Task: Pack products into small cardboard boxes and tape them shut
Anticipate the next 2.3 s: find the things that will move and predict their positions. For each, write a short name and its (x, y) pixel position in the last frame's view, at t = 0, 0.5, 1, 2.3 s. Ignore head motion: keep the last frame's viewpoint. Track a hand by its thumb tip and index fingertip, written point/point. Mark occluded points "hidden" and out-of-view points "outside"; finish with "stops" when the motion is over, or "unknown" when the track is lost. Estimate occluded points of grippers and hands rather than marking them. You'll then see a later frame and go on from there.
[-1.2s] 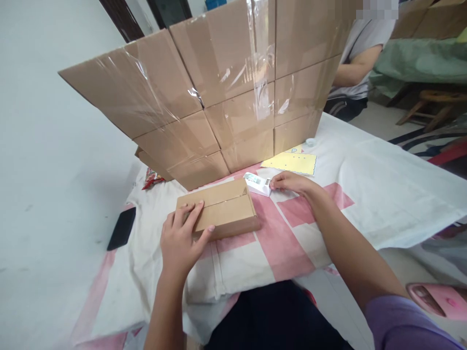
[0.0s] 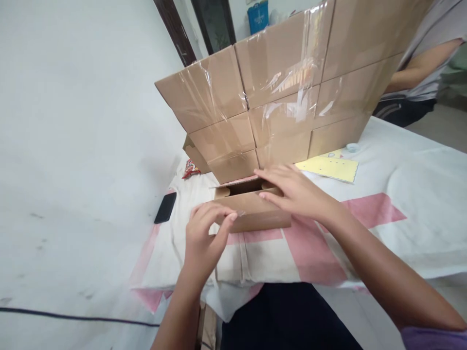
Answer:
small cardboard box: (252, 204) (251, 196) (252, 197) (458, 204)
left hand: (231, 214)/(232, 221) (244, 193)/(242, 201) (244, 195)/(242, 195) (240, 221)/(238, 226)
right hand: (261, 194)/(251, 178) (263, 199)/(250, 195) (262, 199)/(250, 195) outside

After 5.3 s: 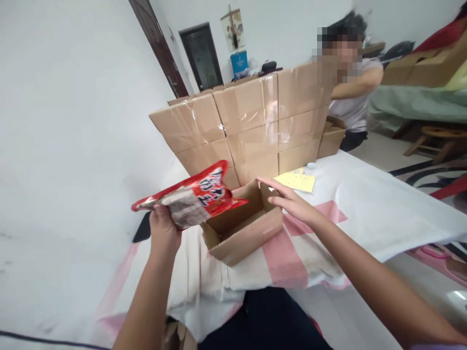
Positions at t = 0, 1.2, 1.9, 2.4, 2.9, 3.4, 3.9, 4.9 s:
small cardboard box: (243, 224) (233, 211) (241, 214) (241, 215) (241, 210) (241, 209) (239, 219) (234, 228)
red snack packet: (191, 199) (235, 212) hidden hidden hidden hidden hidden hidden
left hand: (159, 199)/(176, 190) (213, 219)/(206, 199) (232, 243)/(230, 219) (228, 243)/(226, 218) (228, 243)/(226, 217) (228, 242)/(226, 217) (229, 244)/(226, 219) (227, 239)/(225, 220)
right hand: (269, 199)/(255, 180) (257, 211)/(258, 186) (276, 193)/(271, 197) (269, 193)/(270, 196) (266, 194)/(266, 195) (266, 193)/(266, 193) (265, 196)/(267, 199) (269, 200)/(268, 201)

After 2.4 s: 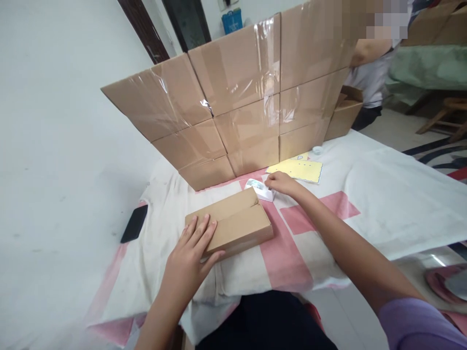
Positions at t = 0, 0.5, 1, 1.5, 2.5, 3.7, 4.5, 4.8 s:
small cardboard box: (230, 226) (230, 224) (229, 223) (227, 230) (229, 228) (236, 247) (222, 252) (225, 248)
right hand: (268, 185)/(270, 188) (265, 186)/(264, 187) (265, 185)/(264, 185) (263, 188)/(266, 192) (269, 193)/(268, 193) (257, 302)/(250, 298) (259, 261)/(261, 238) (255, 202)/(244, 193)

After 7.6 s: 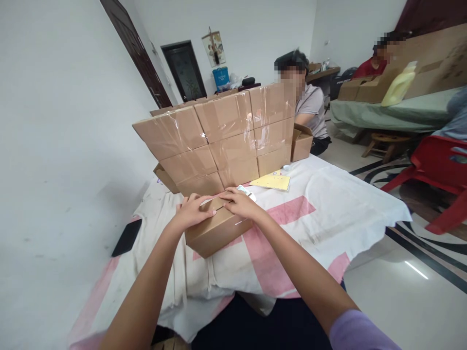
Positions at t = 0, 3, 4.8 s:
small cardboard box: (217, 226) hidden (306, 150)
small cardboard box: (166, 178) (127, 173) (191, 234)
left hand: (216, 210)/(213, 199) (165, 188)/(164, 186) unknown
right hand: (225, 204)/(218, 197) (154, 187)/(155, 172) (188, 295)/(188, 269)

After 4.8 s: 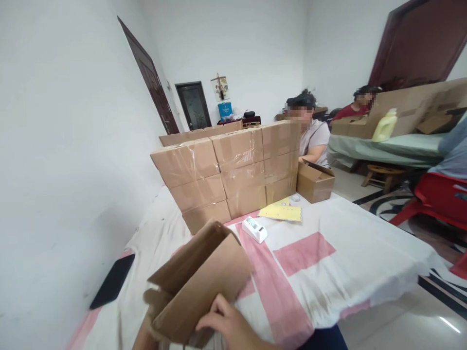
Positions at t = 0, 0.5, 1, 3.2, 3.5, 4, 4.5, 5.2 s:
small cardboard box: (198, 282) (213, 285) (216, 277) (224, 284) (228, 283) (231, 280) (229, 278) (229, 273)
purple packet: hidden (203, 242) (182, 251) (224, 266) (224, 266) hidden hidden hidden
right hand: outside/(191, 334) (249, 263)/(241, 254) (247, 272)/(241, 271) (253, 270)/(247, 251) (256, 274)/(255, 231) (269, 224)/(263, 226) (255, 228)/(257, 226) (257, 223)/(257, 223)

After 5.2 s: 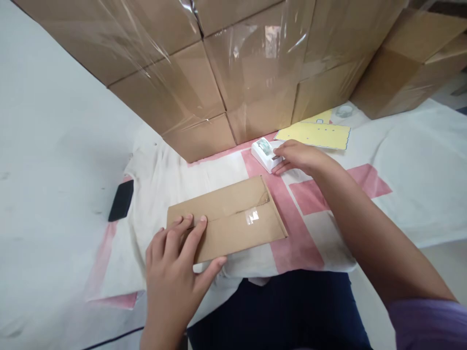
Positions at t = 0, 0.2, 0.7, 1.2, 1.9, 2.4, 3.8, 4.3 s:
small cardboard box: (226, 220) (224, 223) (224, 220) (224, 221) (223, 221) (223, 220) (220, 222) (194, 239)
left hand: (218, 251)/(205, 217) (216, 251)/(205, 217) (214, 247)/(203, 218) (215, 246)/(203, 219) (214, 245)/(203, 218) (213, 246)/(203, 217) (206, 244)/(194, 217) (140, 292)/(140, 310)
right hand: (274, 151)/(273, 152) (273, 153)/(273, 158) (275, 158)/(275, 159) (275, 162)/(279, 170) (278, 167)/(282, 173) (280, 164)/(282, 171) (277, 168)/(277, 187) (223, 235)/(210, 202)

